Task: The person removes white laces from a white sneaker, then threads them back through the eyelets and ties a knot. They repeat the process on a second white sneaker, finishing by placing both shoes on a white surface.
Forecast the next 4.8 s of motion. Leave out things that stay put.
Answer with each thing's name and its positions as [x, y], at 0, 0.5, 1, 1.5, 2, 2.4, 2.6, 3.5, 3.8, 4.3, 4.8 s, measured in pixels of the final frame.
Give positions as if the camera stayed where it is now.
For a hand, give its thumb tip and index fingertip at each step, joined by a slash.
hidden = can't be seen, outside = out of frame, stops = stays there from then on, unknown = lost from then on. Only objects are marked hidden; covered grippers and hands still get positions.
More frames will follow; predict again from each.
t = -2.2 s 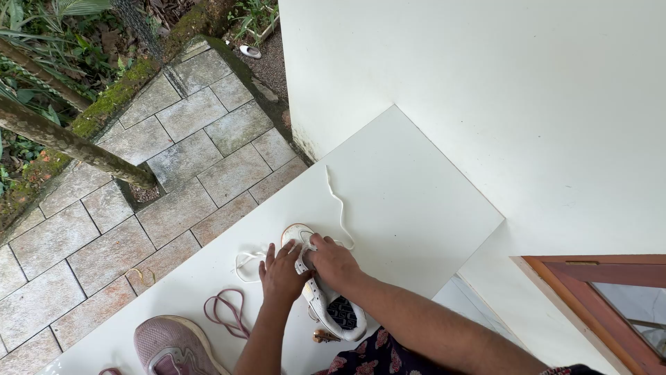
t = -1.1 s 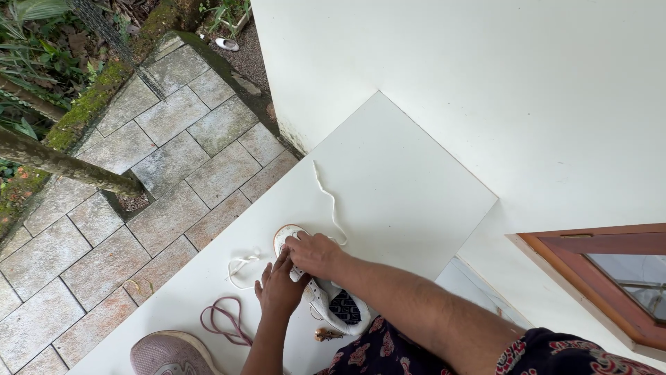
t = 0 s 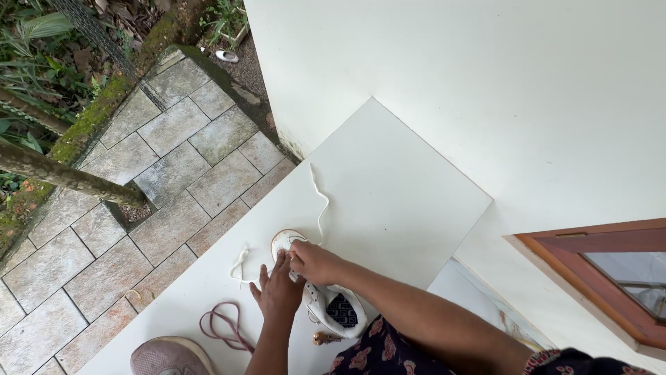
white sneaker: [321, 295] [316, 286] [319, 288] [309, 284] [309, 287] stops
white shoelace: [319, 224] [296, 226] [300, 219] [276, 246] [250, 280] [279, 267] [245, 289] [255, 274] [262, 287] [250, 279] [269, 274]
left hand: [305, 276]/[288, 255] [304, 272]/[286, 252] [299, 259]/[290, 236] [256, 247]/[269, 257] [204, 259]/[217, 270] [283, 272]/[266, 260] [291, 274]/[282, 266] [284, 264]/[288, 264] [243, 287]/[247, 287] [286, 275]/[280, 267] [266, 267]/[266, 264]
right hand: [293, 262]/[299, 261] [300, 242]/[308, 244] [272, 264]/[276, 266] [303, 276]/[303, 252] [309, 267]/[315, 265] stops

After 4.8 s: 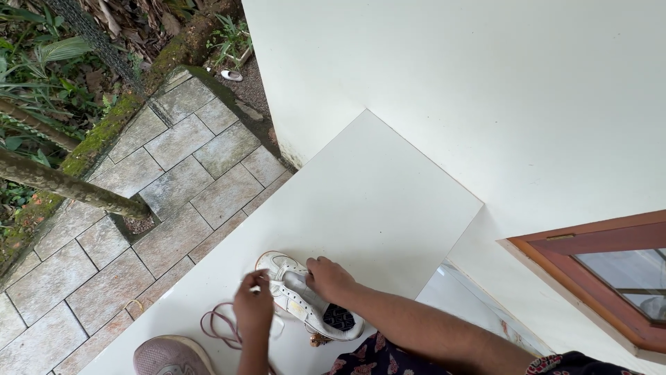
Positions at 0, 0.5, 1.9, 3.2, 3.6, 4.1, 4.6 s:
white sneaker: [308, 298] [310, 305] [304, 310] [303, 308] [303, 312] [248, 320] [248, 333]
white shoelace: [267, 283] [281, 246] [313, 228] [309, 227] [296, 243] stops
keys on a key ring: [319, 340] [319, 340] [319, 340] [319, 340] [319, 340] [333, 303] [346, 267]
left hand: [265, 276]/[265, 273] [256, 248]/[253, 233] [288, 304]/[264, 301] [286, 307]/[263, 302] [307, 316]/[268, 320] [242, 333]/[215, 329] [245, 348]/[219, 343]
right hand: [308, 278]/[313, 274] [298, 237]/[287, 236] [298, 268]/[291, 265] [309, 235]/[307, 233] [324, 272]/[331, 271] [313, 361]/[297, 328] [352, 270]/[342, 272]

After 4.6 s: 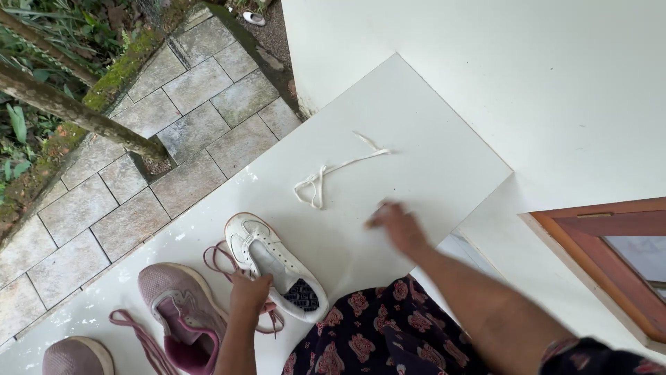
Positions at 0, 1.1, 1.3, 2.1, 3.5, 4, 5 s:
white sneaker: [275, 267] [288, 260] [290, 259] outside stops
white shoelace: [333, 171] [315, 184] [316, 184] [190, 77] [105, 22] outside [317, 229]
keys on a key ring: [377, 217] [466, 163] stops
left hand: [272, 279]/[246, 273] [285, 267]/[258, 256] [278, 259]/[255, 256] [231, 108]/[234, 129] [189, 79]/[228, 147] outside [258, 198]/[256, 201]
right hand: [380, 222]/[369, 223] [310, 232]/[309, 216] [317, 233]/[318, 222] [222, 85]/[230, 116] unknown

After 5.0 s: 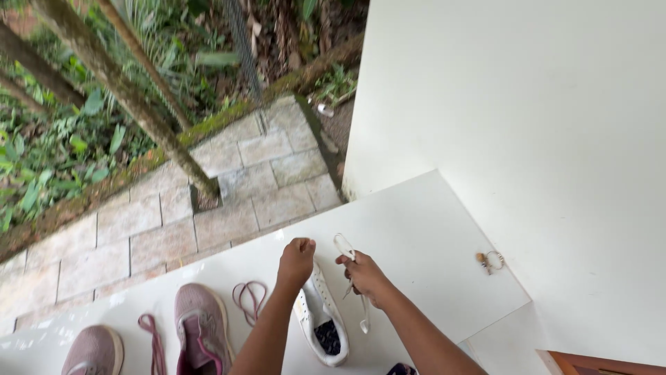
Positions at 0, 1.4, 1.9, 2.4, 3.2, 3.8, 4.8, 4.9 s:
white sneaker: [321, 315] [305, 319] [317, 311] stops
white shoelace: [354, 276] [352, 296] stops
left hand: [312, 241]/[308, 244] [315, 339]/[282, 304] [297, 325]/[257, 306] [318, 262]/[294, 243] unknown
right hand: [343, 257]/[338, 266] [358, 304]/[362, 288] [370, 305]/[372, 287] [415, 263]/[407, 258] unknown

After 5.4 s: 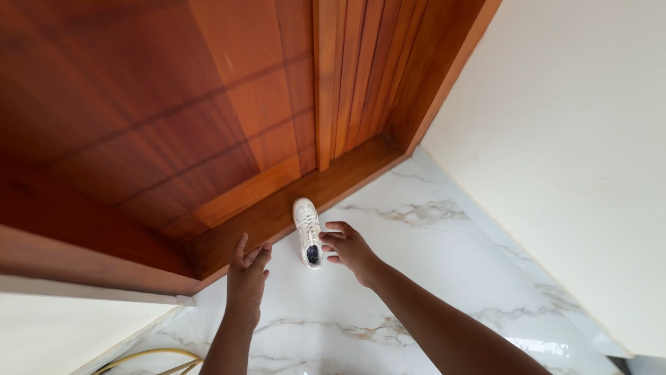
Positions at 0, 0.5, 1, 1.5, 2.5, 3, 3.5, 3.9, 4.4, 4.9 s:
white sneaker: [308, 232] [316, 249] [306, 253] [231, 233] outside outside outside outside outside outside
white shoelace: [309, 224] [318, 239] [308, 244] [230, 221] outside outside outside outside outside hidden
left hand: [269, 245]/[244, 237] [307, 267]/[282, 255] [318, 275]/[300, 267] [215, 286]/[193, 265] unknown
right hand: [323, 237]/[327, 229] [322, 274]/[334, 239] [324, 266]/[320, 235] [234, 294]/[231, 229] unknown

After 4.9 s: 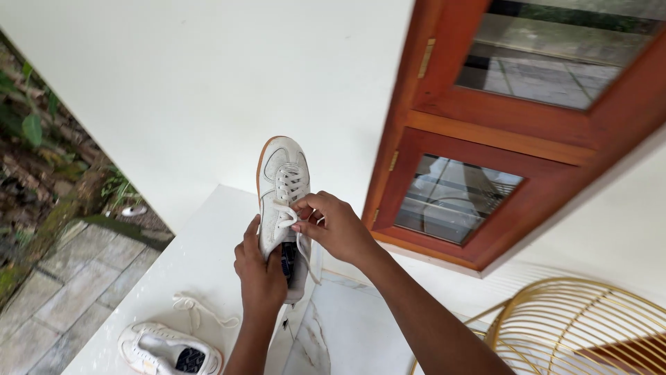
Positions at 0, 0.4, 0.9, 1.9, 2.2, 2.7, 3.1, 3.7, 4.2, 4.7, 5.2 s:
white sneaker: [283, 211] [237, 248] [234, 277] [243, 269] [255, 258] [278, 209] [273, 183] [358, 148] outside outside hidden
white shoelace: [287, 203] [238, 238] [226, 261] [244, 261] [257, 248] [279, 201] [271, 177] [356, 150] outside outside hidden
left hand: [276, 251]/[257, 218] [234, 270]/[217, 255] [229, 292]/[220, 288] [236, 283]/[236, 270] [248, 267]/[248, 256] [256, 222]/[258, 210] [248, 198]/[249, 189] [326, 166]/[330, 151] [619, 247]/[643, 220] outside outside
right hand: [293, 227]/[295, 211] [248, 253]/[255, 253] [241, 265]/[243, 270] [256, 280]/[256, 272] [263, 276]/[258, 263] [264, 227]/[266, 213] [260, 202]/[261, 196] [374, 180]/[373, 189] outside outside unknown

